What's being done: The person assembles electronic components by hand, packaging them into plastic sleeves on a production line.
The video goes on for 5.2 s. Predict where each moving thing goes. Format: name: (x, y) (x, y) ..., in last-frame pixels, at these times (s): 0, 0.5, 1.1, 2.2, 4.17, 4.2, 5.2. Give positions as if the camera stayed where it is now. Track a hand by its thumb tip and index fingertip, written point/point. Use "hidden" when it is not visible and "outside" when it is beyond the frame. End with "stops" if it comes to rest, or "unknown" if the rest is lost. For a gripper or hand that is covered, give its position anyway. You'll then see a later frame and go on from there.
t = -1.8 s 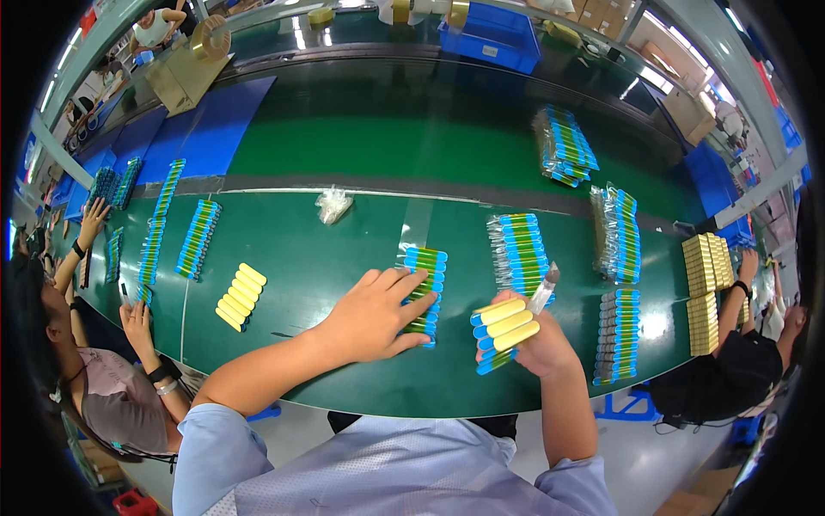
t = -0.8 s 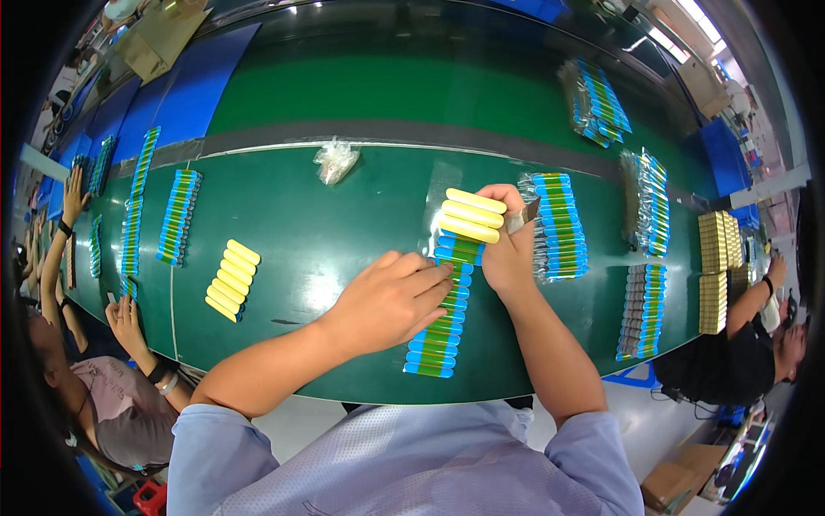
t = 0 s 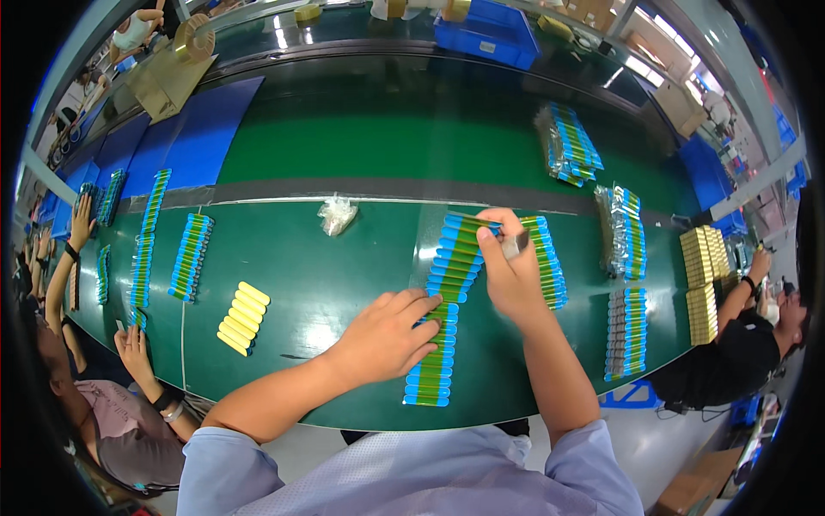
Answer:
small knife with white handle: (514, 244) (553, 138) (562, 302) (499, 325) (593, 253) (590, 243) (509, 175)
strip of blue-green pieces with yellow backs: (460, 257) (458, 279) stops
strip of blue-green pieces with yellow backs: (244, 317) (244, 317) (242, 315) (467, 363) (527, 274) (525, 270) (466, 201)
left hand: (432, 349)/(435, 326) (436, 350)/(441, 322) (290, 308)/(263, 288) (493, 388)/(494, 340) (439, 305)/(442, 283) (441, 304)/(446, 282) (441, 307)/(454, 269)
right hand: (477, 231)/(475, 221) (508, 125)/(504, 138) (525, 287)/(531, 292) (462, 367)/(491, 321) (541, 254)/(571, 255) (540, 245)/(568, 246) (481, 177)/(495, 178)

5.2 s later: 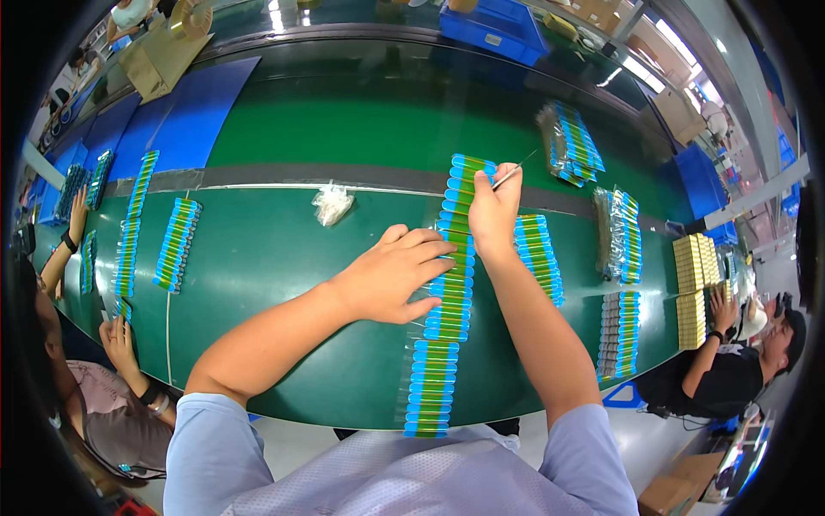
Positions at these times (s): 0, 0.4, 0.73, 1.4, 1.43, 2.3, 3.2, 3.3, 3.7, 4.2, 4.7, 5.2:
small knife with white handle: (511, 173) (523, 169) (472, 124) (574, 248) (572, 252) (479, 299) (449, 331) (453, 328) (480, 361) (520, 310) (590, 227) (548, 250)
strip of blue-green pieces with yellow backs: (432, 388) (432, 388) (432, 388) (432, 388) (432, 388) (428, 351) (430, 365) (431, 366) (421, 369) (456, 343) (540, 265) (540, 265)
strip of blue-green pieces with yellow backs: (450, 290) (450, 290) (450, 290) (450, 290) (450, 290) (452, 262) (455, 273) (454, 272) (458, 271) (458, 247) (447, 247) (489, 294)
strip of blue-green pieces with yellow backs: (464, 196) (468, 185) (454, 194) (475, 181) (475, 181) (475, 181) (475, 181) (475, 181) (461, 180) (457, 167) (447, 165) (484, 196)
left hand: (436, 304)/(451, 266) (434, 301)/(447, 262) (433, 302)/(447, 262) (427, 271)/(429, 235) (424, 275)/(422, 238) (412, 315)/(407, 260) (431, 344)/(431, 301) (429, 341)/(429, 298) (429, 346)/(437, 296) (428, 361)/(397, 257) (405, 371)/(404, 263) (419, 390)/(427, 309)
right hand: (482, 173)/(496, 174) (480, 169)/(503, 165) (465, 147)/(478, 136) (580, 249)/(559, 269) (575, 260)/(558, 280) (494, 305)/(500, 299) (463, 337)/(470, 333) (465, 335)/(475, 331) (483, 357)/(495, 348) (468, 346)/(504, 318) (565, 241)/(587, 239) (491, 307)/(520, 279)

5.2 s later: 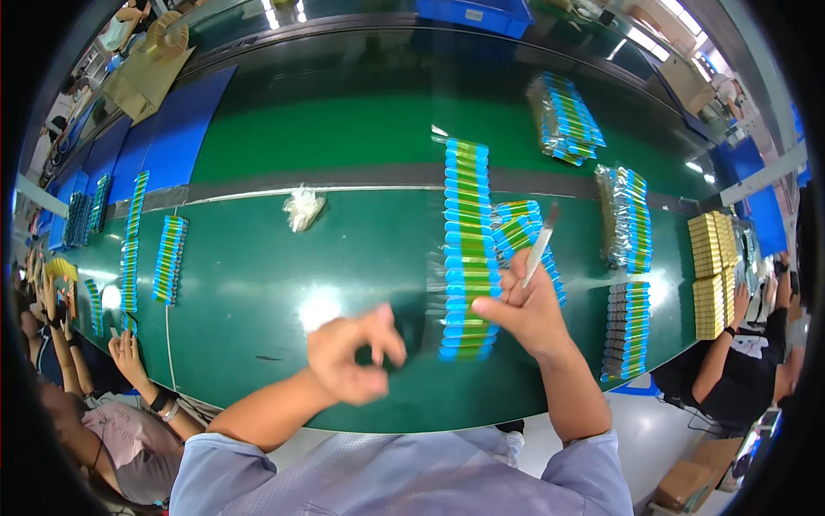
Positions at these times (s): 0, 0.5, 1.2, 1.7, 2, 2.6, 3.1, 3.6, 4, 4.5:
small knife with white handle: (540, 244) (484, 309) (447, 325) (489, 326) (497, 308) (568, 216) (711, 318) (637, 264) (548, 213) (505, 241)
strip of blue-green pieces with yellow backs: (469, 297) (407, 358) (422, 367) (385, 380) (419, 327) (526, 270) (532, 281) stops
strip of blue-green pieces with yellow backs: (467, 187) (428, 243) (446, 245) (402, 233) (382, 214) (417, 250) (452, 306) (442, 347) (427, 369) (427, 369)
strip of blue-green pieces with yellow backs: hidden hidden hidden hidden hidden hidden hidden (683, 315) (477, 240) (441, 248)
left hand: (394, 398)/(395, 317) (394, 324)/(381, 236) (416, 344)/(420, 282) (403, 351)/(403, 254) (400, 322)/(351, 235) (399, 313)/(395, 283) (426, 353)/(428, 338) (429, 346)/(441, 312) (434, 351)/(442, 308) (430, 360)/(435, 328)
right hand: (477, 308)/(510, 277) (479, 334)/(494, 322) (455, 332)/(463, 325) (501, 321)/(491, 316) (457, 339)/(478, 313) (544, 255)/(567, 238) (673, 288)/(692, 308) (687, 302)/(694, 311) (500, 217)/(519, 215) (460, 234)/(479, 246)

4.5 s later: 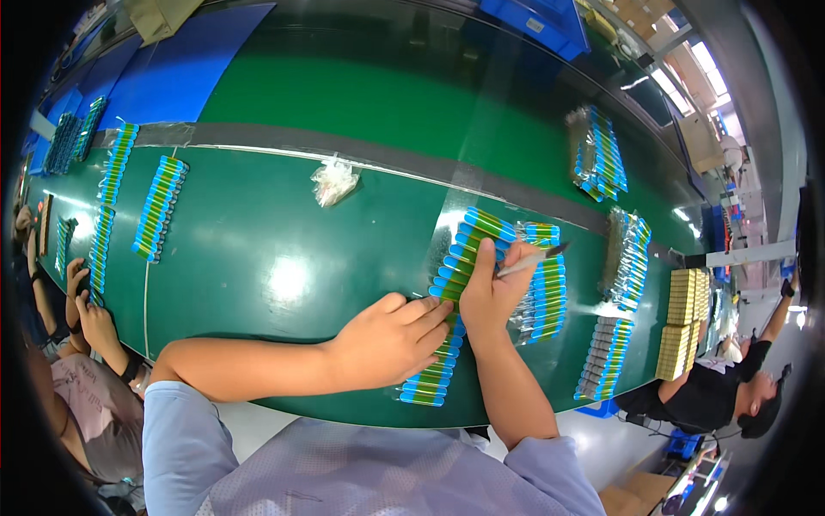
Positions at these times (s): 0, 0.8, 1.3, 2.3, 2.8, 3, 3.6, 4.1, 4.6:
small knife with white handle: (530, 261) (543, 277) (631, 91) (579, 122) (560, 133) (550, 130) (548, 140) (549, 102) (556, 94)
strip of blue-green pieces with yellow backs: hidden hidden hidden (656, 326) (499, 153) (491, 152) (490, 156) (495, 159) (502, 162)
left hand: (431, 358)/(443, 329) (421, 361)/(438, 329) (421, 368)/(436, 335) (459, 288)/(480, 238) (460, 292)/(476, 239) stops
right hand: (488, 242)/(504, 258) (479, 252)/(515, 263) (572, 120)/(606, 114) (666, 325)/(679, 322) (521, 131)/(541, 136) (510, 136)/(530, 139) (505, 146)/(526, 146) (515, 103)/(511, 109) (521, 112)/(546, 109)

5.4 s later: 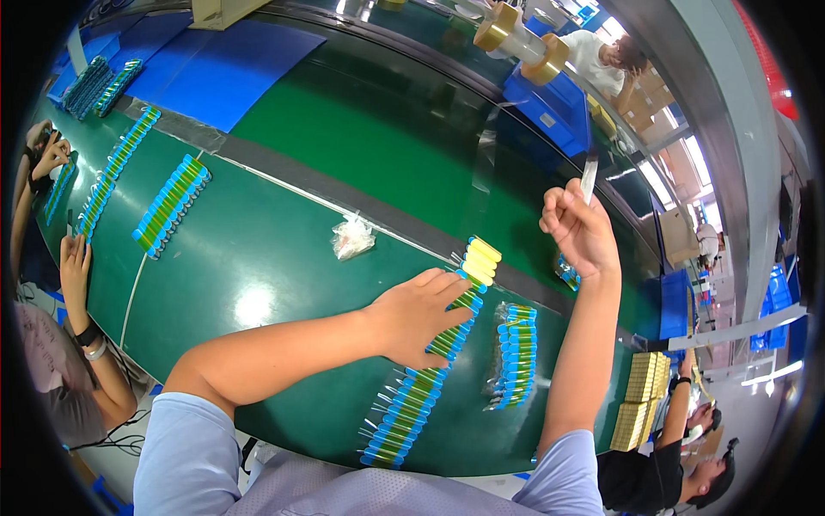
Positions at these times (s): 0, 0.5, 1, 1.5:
small knife with white handle: (589, 178) (481, 246) (499, 238) (485, 178)
right hand: (562, 196)/(577, 200) (480, 284)/(495, 262) (507, 257)/(516, 247) (493, 208)/(503, 192)

